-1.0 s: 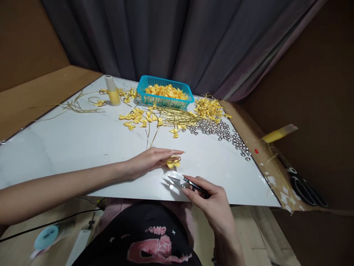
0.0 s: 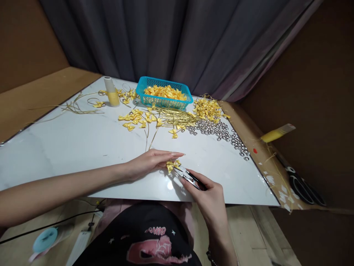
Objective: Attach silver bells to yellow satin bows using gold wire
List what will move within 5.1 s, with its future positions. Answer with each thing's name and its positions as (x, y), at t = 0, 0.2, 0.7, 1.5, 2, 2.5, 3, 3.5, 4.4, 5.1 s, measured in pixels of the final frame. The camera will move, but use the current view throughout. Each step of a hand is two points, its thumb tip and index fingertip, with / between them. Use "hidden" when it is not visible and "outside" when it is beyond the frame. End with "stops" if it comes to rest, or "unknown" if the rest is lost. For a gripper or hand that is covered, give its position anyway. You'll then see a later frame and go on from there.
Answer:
black thread snips: (189, 177) (184, 175) (181, 175) (181, 175) (211, 171) hidden hidden hidden hidden hidden
yellow satin bow with gold wire: (173, 166) (172, 165) (172, 164) (176, 163) (170, 147) (172, 147) (169, 144) (171, 144) (168, 148) (168, 148)
left hand: (177, 155)/(184, 156) (177, 155)/(185, 156) (176, 155)/(185, 155) (176, 152)/(183, 153) (159, 131)/(158, 139) (168, 146)/(166, 143) (171, 143)/(171, 139) (170, 148)/(171, 142) (166, 151)/(169, 145) (164, 149)/(169, 143)
right hand: (181, 178)/(182, 170) (179, 174)/(180, 167) (177, 173)/(177, 168) (178, 173)/(177, 168) (207, 171)/(208, 169) (179, 146)/(174, 140) (174, 133)/(169, 133) (176, 130)/(174, 129) (175, 133)/(171, 131) (173, 132)/(172, 132)

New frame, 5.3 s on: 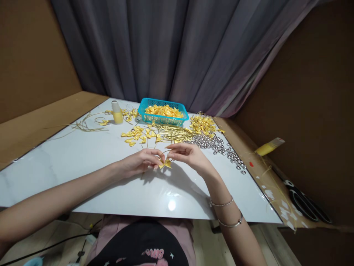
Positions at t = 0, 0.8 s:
right hand: (168, 156)/(165, 149) (166, 165)/(166, 166)

